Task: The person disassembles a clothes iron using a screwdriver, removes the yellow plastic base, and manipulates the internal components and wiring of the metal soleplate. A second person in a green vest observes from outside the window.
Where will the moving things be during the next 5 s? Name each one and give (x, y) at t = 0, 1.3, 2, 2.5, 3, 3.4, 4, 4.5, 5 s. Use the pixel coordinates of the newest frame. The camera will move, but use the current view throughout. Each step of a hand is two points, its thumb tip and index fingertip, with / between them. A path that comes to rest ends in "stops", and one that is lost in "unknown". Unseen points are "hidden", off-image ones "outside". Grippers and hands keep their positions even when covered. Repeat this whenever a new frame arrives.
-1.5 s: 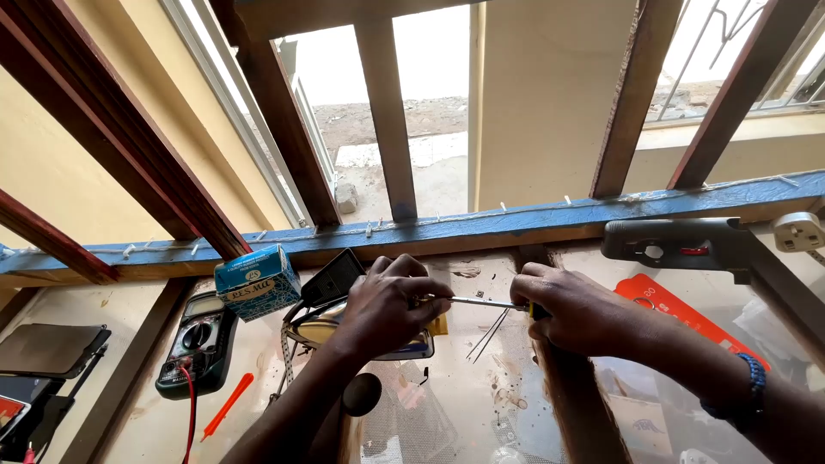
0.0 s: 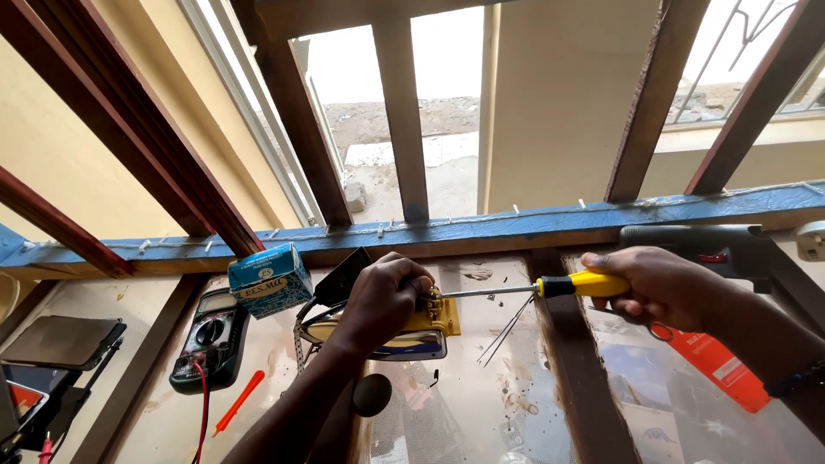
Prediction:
right hand: (585, 254)/(591, 281) (584, 254)/(567, 275) (591, 269)/(591, 246) (594, 264)/(588, 247) (582, 305)/(555, 294) (577, 315)/(550, 300) (581, 311)/(557, 289) (582, 316)/(570, 295) (590, 327)/(574, 304)

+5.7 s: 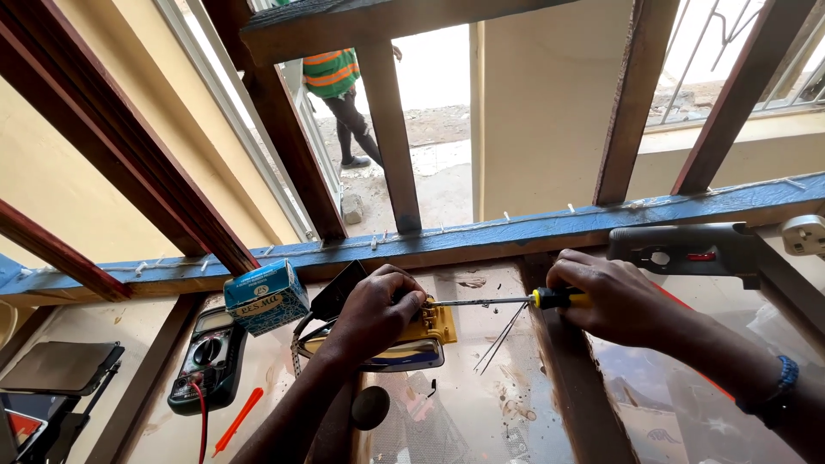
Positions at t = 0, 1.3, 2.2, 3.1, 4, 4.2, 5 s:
right hand: (562, 312)/(552, 291) (550, 307)/(537, 301) (549, 310)/(540, 306) (553, 301)/(542, 279) (556, 315)/(540, 281) (557, 307)/(533, 280) (562, 309)/(552, 292)

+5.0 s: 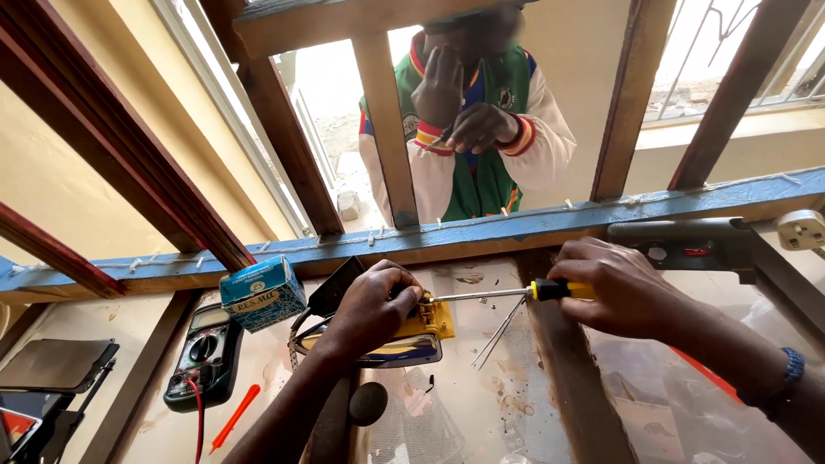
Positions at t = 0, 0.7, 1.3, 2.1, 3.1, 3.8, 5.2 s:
right hand: (561, 304)/(551, 288) (563, 300)/(544, 281) (565, 296)/(551, 280) (560, 301)/(541, 279) (552, 320)/(543, 310) (546, 303)/(534, 295) (557, 296)/(543, 282)

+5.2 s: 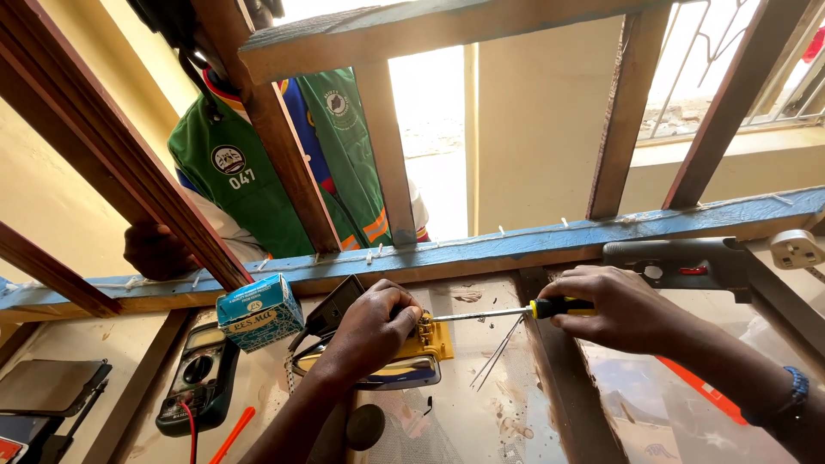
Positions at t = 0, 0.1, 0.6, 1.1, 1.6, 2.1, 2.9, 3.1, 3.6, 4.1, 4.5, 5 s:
right hand: (555, 319)/(541, 304) (556, 321)/(542, 302) (558, 320)/(547, 302) (553, 336)/(539, 317) (552, 328)/(529, 314) (552, 326)/(529, 313) (552, 325)/(529, 312) (552, 324)/(530, 313) (552, 325)/(531, 313) (557, 330)/(537, 318) stops

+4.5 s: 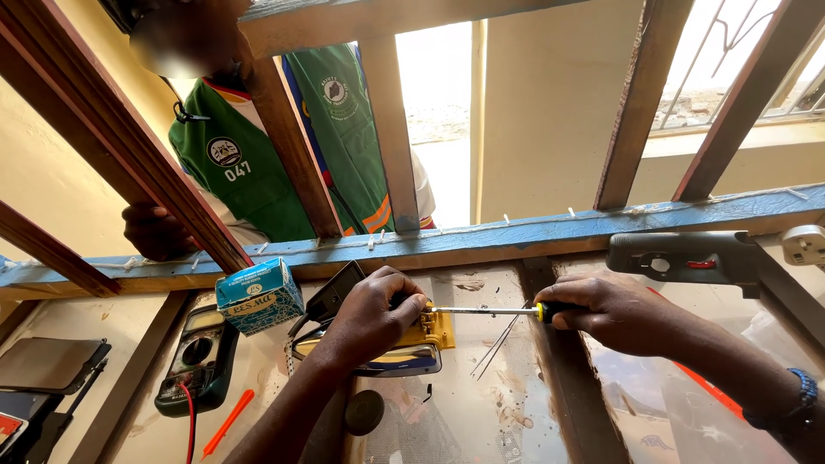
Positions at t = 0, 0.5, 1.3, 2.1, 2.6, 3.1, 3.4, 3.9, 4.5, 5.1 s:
yellow and black screwdriver: (536, 312) (538, 314) (541, 309) (563, 326) (600, 349) stops
right hand: (559, 319)/(539, 308) (560, 320)/(540, 309) (554, 318)/(535, 309) (597, 344)/(581, 331) (457, 301)/(466, 318) (432, 305)/(435, 318) (438, 302)/(434, 313) (433, 310)/(434, 316) (432, 306)/(436, 315) (435, 314)/(438, 309)

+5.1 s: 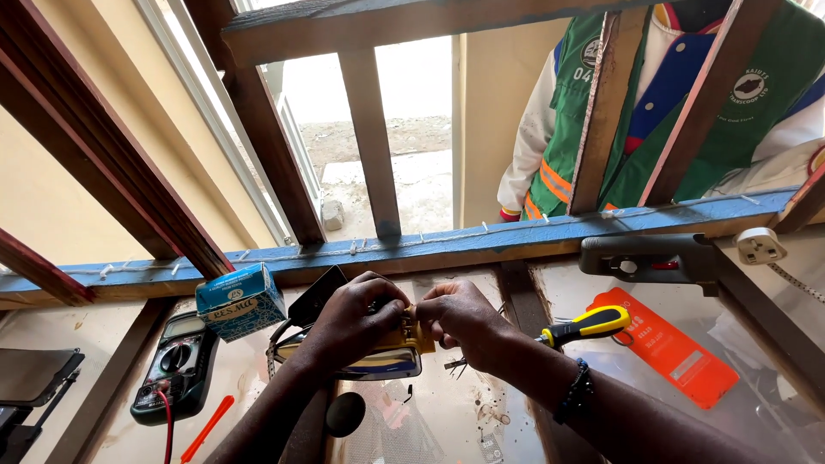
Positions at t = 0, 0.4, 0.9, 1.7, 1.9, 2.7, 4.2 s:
right hand: (414, 318)/(417, 314) (417, 310)/(420, 304) (434, 293)/(422, 289) (415, 309)/(406, 314) (422, 299)/(418, 302) (439, 305)/(433, 300) (417, 314)/(413, 315)

